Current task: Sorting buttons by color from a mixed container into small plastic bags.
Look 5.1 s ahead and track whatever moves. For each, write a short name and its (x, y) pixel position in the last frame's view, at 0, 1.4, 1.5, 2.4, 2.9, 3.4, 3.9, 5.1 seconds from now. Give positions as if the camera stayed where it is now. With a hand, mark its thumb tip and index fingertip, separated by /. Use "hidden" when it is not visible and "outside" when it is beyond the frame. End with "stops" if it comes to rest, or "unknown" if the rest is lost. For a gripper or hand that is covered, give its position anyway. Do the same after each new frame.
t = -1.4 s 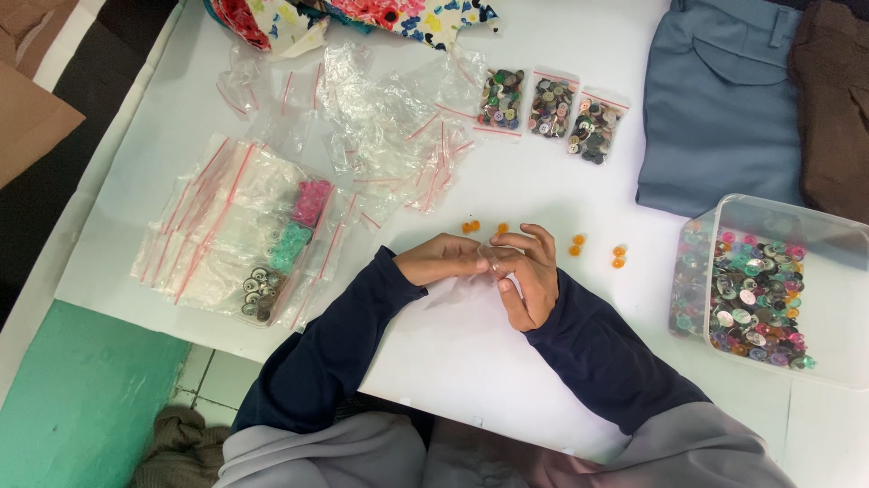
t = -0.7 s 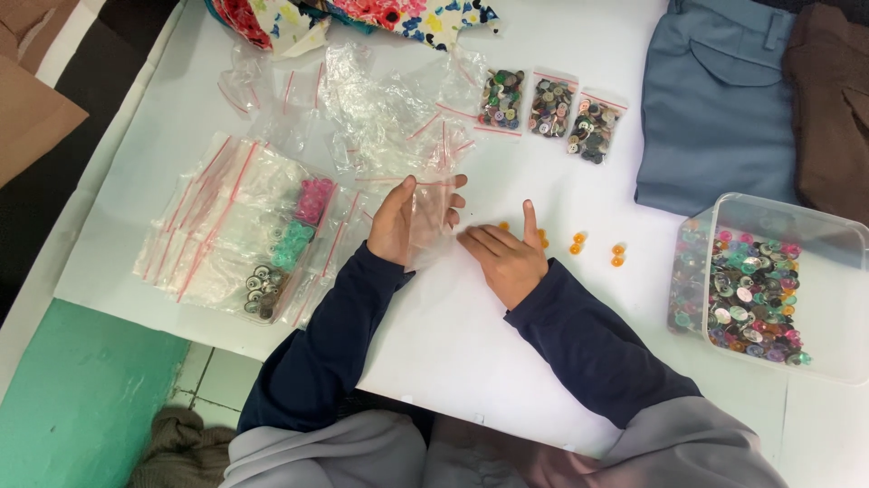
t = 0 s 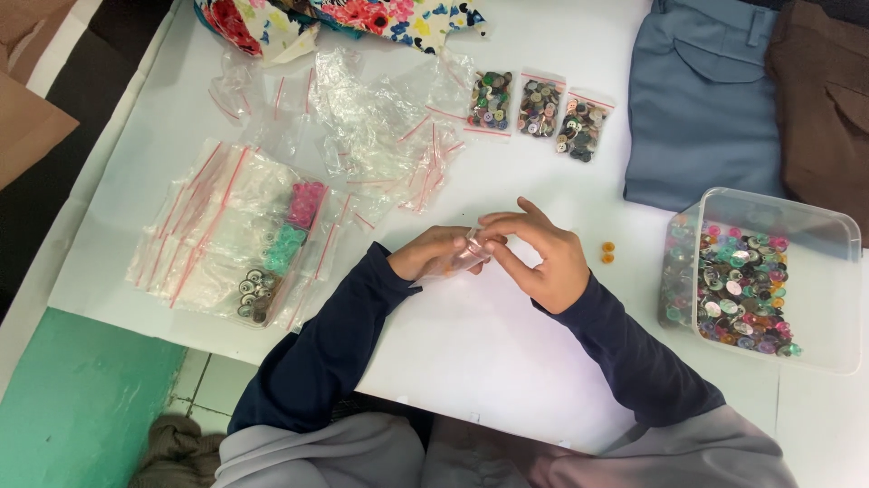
small clear zip bag: (459, 258) (502, 250) (495, 242) (495, 255) (492, 230) (505, 250) (506, 251) (490, 227)
pair of orange buttons: (569, 239) (569, 239) (569, 239) (569, 239) (573, 225) (577, 207) hidden hidden
left hand: (463, 242)/(488, 247) (493, 229)/(533, 237) (478, 208)/(534, 215) (497, 229)/(525, 230) (479, 190)/(521, 199) (507, 224)/(539, 229) (509, 229)/(540, 235) (479, 192)/(512, 194)
right hand: (486, 242)/(480, 233) (551, 225)/(544, 212) (557, 209)/(547, 196) (526, 236)/(521, 224) (565, 238)/(569, 217) (574, 216)/(571, 201) (604, 223)/(607, 199) (534, 219)/(549, 188)

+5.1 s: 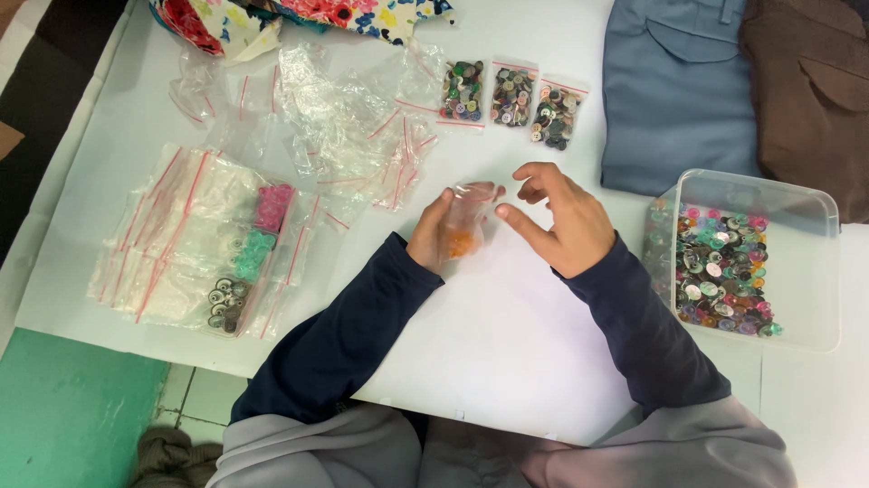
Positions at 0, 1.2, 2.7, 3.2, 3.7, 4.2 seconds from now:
small clear zip bag: (466, 221) (498, 191) (493, 198) (496, 189) stops
left hand: (451, 186)/(487, 186) (492, 218)/(489, 205) (490, 236)/(483, 228) (496, 228)/(489, 217) (488, 217)/(481, 217) (488, 215)/(479, 221)
right hand: (505, 211)/(520, 179) (500, 216)/(500, 203) (504, 227)/(497, 202) (508, 215)/(505, 195) (506, 215)/(503, 204) (506, 213)/(512, 198)

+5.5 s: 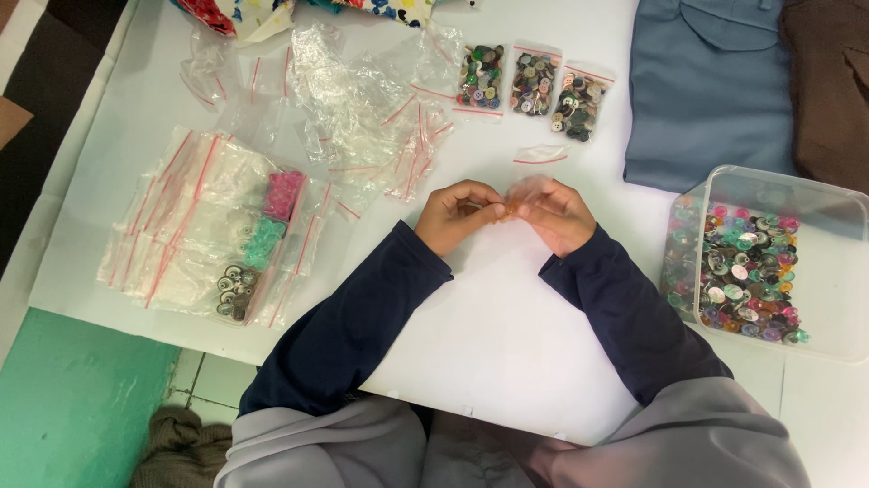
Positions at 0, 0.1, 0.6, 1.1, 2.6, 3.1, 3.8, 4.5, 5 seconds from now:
small clear zip bag: (532, 184) (534, 182) (536, 190) (531, 194) (527, 193) (516, 189) (517, 196) (525, 184) (526, 194)
left hand: (507, 212)/(505, 200) (503, 208)/(501, 199) (510, 223)/(499, 203) (499, 226)/(497, 207) (491, 199)/(495, 194) (511, 230)/(507, 204) (504, 228)/(504, 223) (504, 211)/(504, 205) (499, 211)/(502, 212)

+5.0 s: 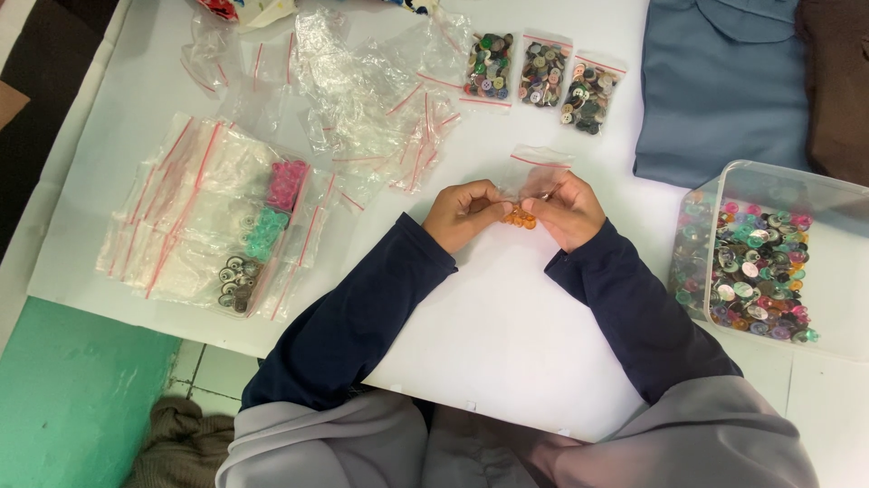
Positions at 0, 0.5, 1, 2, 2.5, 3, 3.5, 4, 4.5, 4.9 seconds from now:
small clear zip bag: (531, 188) (530, 183) (526, 186) (508, 223) (506, 220) (508, 230) (502, 222) (486, 213) (412, 242) (224, 250)
left hand: (504, 206)/(507, 206) (513, 204)/(509, 195) (509, 207)/(501, 203) (495, 189)/(500, 207) (492, 183)/(495, 206) (501, 192)/(503, 204) (491, 182)/(492, 212) (459, 170)/(475, 205) (398, 266)/(387, 268) (166, 312)/(110, 298)
right hand: (526, 207)/(529, 183) (519, 214)/(526, 194) (519, 212)/(521, 189) (520, 196)/(522, 203) (530, 186)/(532, 207) (522, 190)/(527, 216) (526, 185)/(522, 215) (498, 224)/(495, 224) (424, 263)/(418, 256) (220, 277)/(211, 250)

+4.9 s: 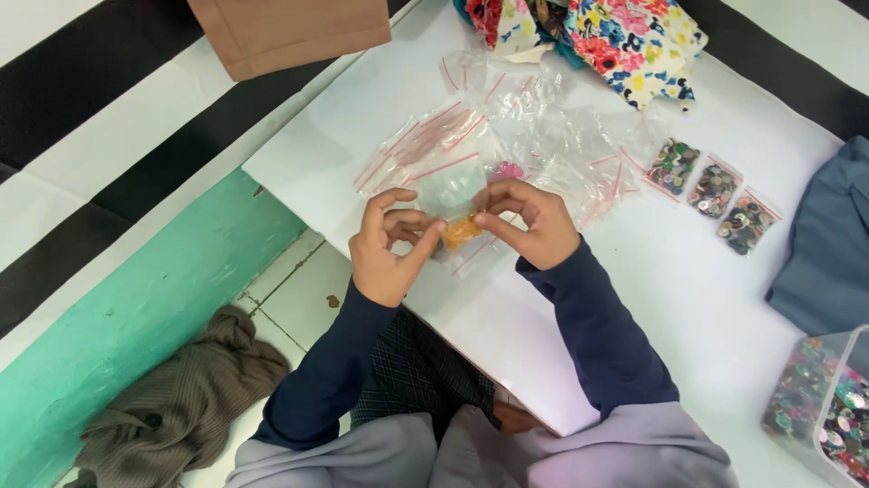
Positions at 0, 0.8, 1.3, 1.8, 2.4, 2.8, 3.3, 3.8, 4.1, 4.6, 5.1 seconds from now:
small clear zip bag: (454, 203) (427, 215) (417, 209) (408, 212) stops
heap of mixed colored buttons: (835, 413) (835, 413) (835, 413) (835, 413) (835, 413) (835, 413) (836, 426) (811, 434) (856, 432) (846, 438) (808, 431)
left hand: (439, 225)/(410, 196) (441, 240)/(434, 234) (449, 242)/(448, 230) (525, 295)/(523, 279) (609, 333)/(616, 318) (764, 417)/(787, 404) (781, 434)/(831, 388) (797, 405)/(817, 402) outside (799, 454)/(859, 418) (782, 416)/(820, 400)
right hand: (475, 219)/(479, 197) (457, 219)/(447, 208) (482, 216)/(483, 200) (534, 285)/(536, 278) (630, 337)/(630, 324) (845, 436)/(844, 428) (802, 449)/(862, 400) (817, 459)/(833, 421) (859, 451)/outside (805, 459)/outside (819, 449)/(842, 419)

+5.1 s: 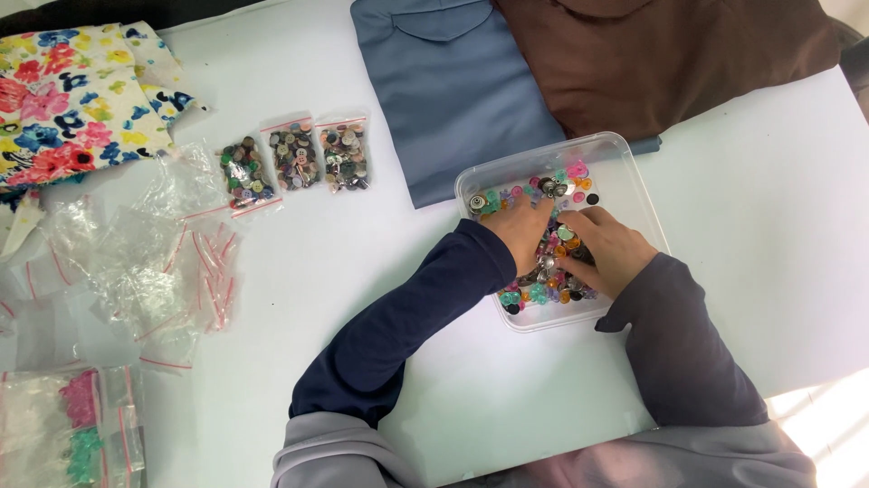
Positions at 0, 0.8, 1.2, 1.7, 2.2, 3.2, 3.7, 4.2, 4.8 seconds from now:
heap of mixed colored buttons: (554, 247) (561, 248) (557, 241) (558, 241) (552, 247) (557, 263) (533, 253) stops
teal button: hidden hidden hidden hidden hidden hidden hidden (386, 304) (400, 265)
left hand: (534, 251)/(544, 210) (523, 284)/(567, 196) (534, 215)/(559, 178) (548, 215)/(562, 187) (535, 233)/(541, 225) (558, 232)/(578, 214) (459, 255)/(466, 244) (371, 289)/(371, 280) (372, 284)/(372, 273)
right hand: (563, 263)/(558, 219) (550, 300)/(571, 201) (571, 237)/(562, 208) (591, 209)/(574, 196) (560, 257)/(556, 241) (569, 219)/(558, 217) (541, 261)/(536, 248) (386, 309)/(378, 301) (400, 270)/(396, 260)

